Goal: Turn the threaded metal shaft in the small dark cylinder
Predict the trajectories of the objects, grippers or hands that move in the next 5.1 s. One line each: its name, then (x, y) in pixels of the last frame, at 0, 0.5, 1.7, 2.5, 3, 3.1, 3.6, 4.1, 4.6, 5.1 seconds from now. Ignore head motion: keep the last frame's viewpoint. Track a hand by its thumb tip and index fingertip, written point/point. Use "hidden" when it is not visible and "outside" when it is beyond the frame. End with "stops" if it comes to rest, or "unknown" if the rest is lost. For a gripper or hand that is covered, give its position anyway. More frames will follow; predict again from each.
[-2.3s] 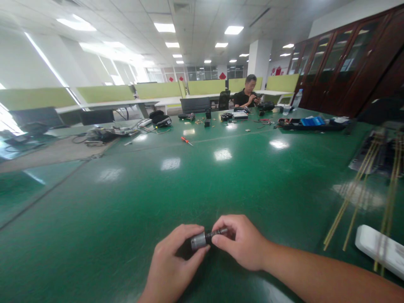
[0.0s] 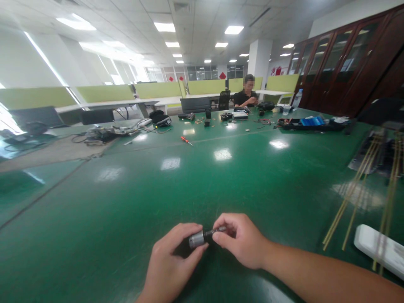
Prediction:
small dark cylinder with threaded metal shaft: (198, 239) (198, 238) (197, 236) (195, 235) (195, 235) (195, 235) (194, 234) stops
left hand: (203, 242)/(202, 232) (203, 241)/(202, 232) (201, 238)/(201, 228) (200, 237)/(199, 227) (199, 236)/(198, 226) (199, 237)/(197, 226) (198, 236)/(196, 225) stops
right hand: (214, 238)/(215, 238) (212, 236)/(215, 236) (214, 235)/(215, 232) (214, 233)/(214, 231) (215, 230)/(215, 229) (215, 230)/(215, 229) (215, 229)/(216, 228) stops

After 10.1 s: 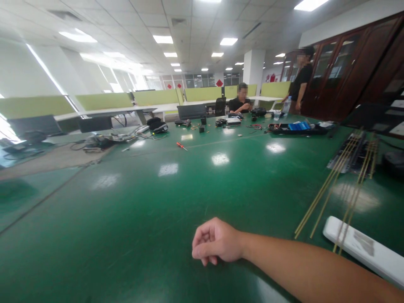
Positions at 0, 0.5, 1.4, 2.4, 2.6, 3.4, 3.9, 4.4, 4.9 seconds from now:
right hand: (189, 260)/(195, 254) (200, 234)/(212, 229) (203, 242)/(199, 230) (203, 241)/(199, 233) (202, 240)/(200, 234) stops

